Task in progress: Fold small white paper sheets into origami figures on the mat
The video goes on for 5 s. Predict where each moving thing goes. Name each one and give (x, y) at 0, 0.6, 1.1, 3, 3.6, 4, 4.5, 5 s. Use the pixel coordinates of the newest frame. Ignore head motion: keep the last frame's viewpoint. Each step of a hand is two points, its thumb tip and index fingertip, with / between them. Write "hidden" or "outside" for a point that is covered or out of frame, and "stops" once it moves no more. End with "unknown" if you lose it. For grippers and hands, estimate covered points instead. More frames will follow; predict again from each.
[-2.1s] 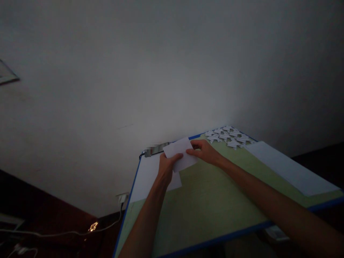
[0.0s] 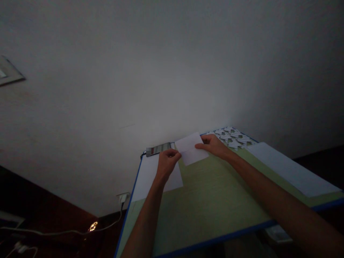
small white paper sheet: (192, 148) (192, 155) (183, 147) (179, 150) (182, 147) (183, 144) stops
left hand: (180, 155)/(181, 158) (184, 150)/(179, 143) (186, 151)/(179, 146) (170, 144)/(180, 141) (178, 146)/(176, 144) (183, 149)/(183, 145) stops
right hand: (196, 147)/(194, 146) (195, 149)/(192, 149) (186, 150)/(187, 144) (182, 159)/(176, 143) (187, 148)/(182, 143) (183, 150)/(182, 148) stops

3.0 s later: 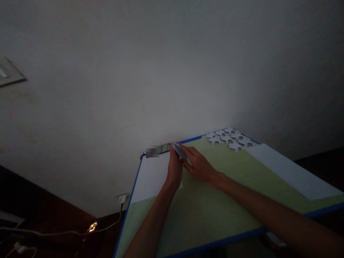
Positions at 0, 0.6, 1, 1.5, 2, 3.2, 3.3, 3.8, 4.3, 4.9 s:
small white paper sheet: (180, 151) (183, 147) (184, 144) (183, 143) (185, 142) (186, 142) stops
left hand: (171, 145)/(181, 142) (179, 147)/(177, 145) (184, 150)/(184, 146) (182, 149)/(181, 145) (183, 150)/(182, 146) (185, 150)/(184, 147) (185, 151)/(185, 147) (185, 151)/(185, 147) (185, 150)/(185, 148) (180, 148)/(181, 146)
right hand: (183, 160)/(177, 144) (188, 149)/(183, 144) (185, 151)/(183, 149) (186, 150)/(182, 147) (185, 150)/(182, 148) (188, 148)/(183, 147) (188, 148)/(184, 148) (188, 148)/(186, 145) (188, 148)/(193, 129) (189, 148)/(189, 149)

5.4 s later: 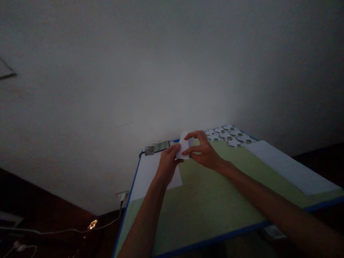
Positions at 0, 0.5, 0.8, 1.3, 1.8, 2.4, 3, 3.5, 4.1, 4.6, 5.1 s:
small white paper sheet: (184, 145) (183, 141) (183, 141) (182, 146) (181, 148) (189, 151) (188, 153) (187, 153) (186, 154) (187, 156) (184, 154)
left hand: (181, 145)/(184, 147) (182, 146)/(179, 143) (183, 147)/(177, 137) (174, 143)/(175, 141) (177, 143)/(176, 139) (186, 147)/(187, 142) (186, 148)/(188, 142) (185, 148)/(185, 144) (183, 146)/(181, 145) (183, 145)/(183, 145) (178, 144)/(178, 145)
right hand: (187, 151)/(183, 155) (192, 140)/(190, 128) (185, 141)/(186, 138) (185, 144)/(185, 144) (189, 144)/(183, 145) (187, 144)/(186, 142) (185, 141)/(187, 143) (187, 143)/(187, 145) (186, 145)/(185, 142) stops

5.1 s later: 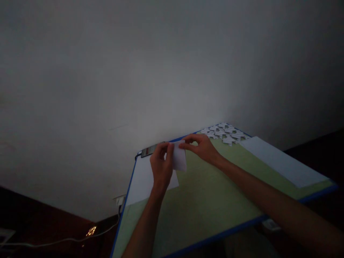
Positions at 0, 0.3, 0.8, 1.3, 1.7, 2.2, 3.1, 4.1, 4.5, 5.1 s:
small white paper sheet: (180, 156) (181, 154) (182, 157) (178, 155) (177, 155) (175, 154) (175, 154) (179, 141) (178, 142) (179, 145)
left hand: (173, 145)/(173, 146) (173, 145)/(173, 147) (171, 145)/(171, 146) (165, 145)/(165, 147) (164, 146)/(164, 148) (163, 145)/(167, 151) (170, 144)/(173, 152) (168, 144)/(170, 146) (175, 147)/(172, 147) (174, 146)/(174, 149)
right hand: (179, 146)/(180, 144) (180, 143)/(180, 143) (180, 143)/(180, 145) (176, 152)/(175, 154) (176, 150)/(176, 156) (174, 153)/(175, 155) (174, 153)/(173, 149) (182, 142)/(183, 145) (180, 145)/(183, 148) (180, 145)/(181, 147)

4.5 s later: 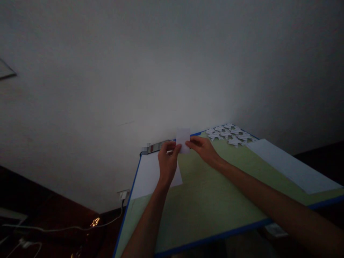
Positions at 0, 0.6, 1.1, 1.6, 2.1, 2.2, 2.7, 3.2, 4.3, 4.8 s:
small white paper sheet: (183, 140) (184, 143) (182, 149) (183, 156) (185, 157) (186, 157) (184, 156) (184, 156) (180, 152) (182, 146)
left hand: (180, 145)/(177, 145) (179, 144)/(179, 147) (179, 143)/(179, 150) (176, 143)/(178, 150) (178, 144)/(180, 151) (179, 144)/(181, 150) (180, 145)/(180, 147) (183, 147)/(182, 150) (172, 145)/(178, 147) (178, 144)/(178, 143)
right hand: (185, 143)/(188, 147) (185, 143)/(186, 145) (184, 143)/(185, 148) (182, 147)/(186, 152) (184, 143)/(184, 146) (185, 143)/(184, 145) (184, 146)/(184, 147) (187, 148)/(187, 150) (184, 151)/(182, 152) (186, 144)/(187, 145)

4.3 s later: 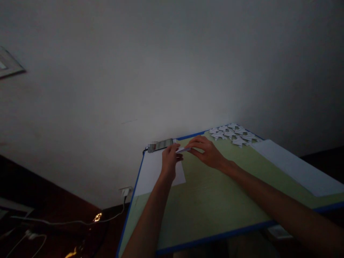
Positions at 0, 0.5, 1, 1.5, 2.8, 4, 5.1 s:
small white paper sheet: (183, 150) (186, 145) (187, 144) (189, 149) (189, 151) (189, 151) (190, 145)
left hand: (176, 143)/(181, 145) (182, 142)/(182, 142) (183, 143)/(184, 142) (183, 143)/(183, 138) (184, 146)/(185, 147) (186, 145)/(185, 147) (189, 146)/(181, 137)
right hand: (188, 150)/(186, 150) (190, 143)/(191, 143) (192, 141)/(188, 140) (192, 141)/(188, 137) (190, 146)/(187, 144) (189, 145)/(186, 144) (193, 141)/(190, 133)

